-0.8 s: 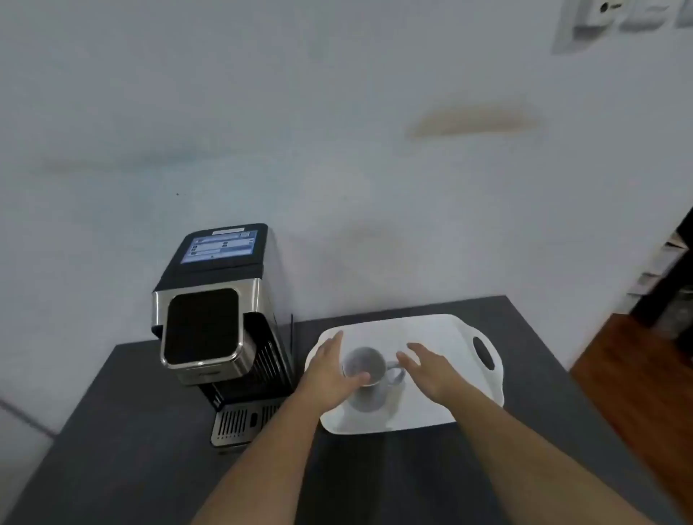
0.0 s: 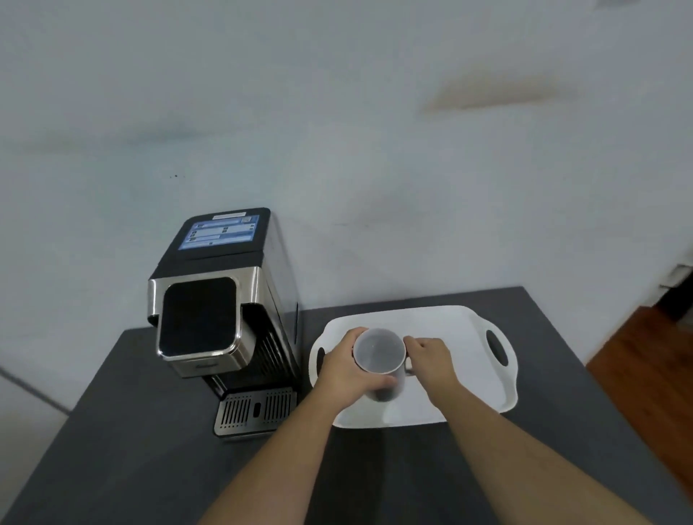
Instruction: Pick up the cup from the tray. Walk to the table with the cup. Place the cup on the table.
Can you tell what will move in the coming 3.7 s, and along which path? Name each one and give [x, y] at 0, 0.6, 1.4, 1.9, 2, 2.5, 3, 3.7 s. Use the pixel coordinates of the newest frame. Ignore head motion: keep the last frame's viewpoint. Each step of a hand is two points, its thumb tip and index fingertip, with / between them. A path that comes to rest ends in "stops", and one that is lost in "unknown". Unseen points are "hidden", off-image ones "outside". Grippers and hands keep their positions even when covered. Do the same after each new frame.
gray mug with white rim: [380, 360] outside hidden hidden hidden hidden hidden hidden
left hand: [397, 384]/[378, 335] outside unknown
right hand: [409, 345]/[409, 364] outside unknown

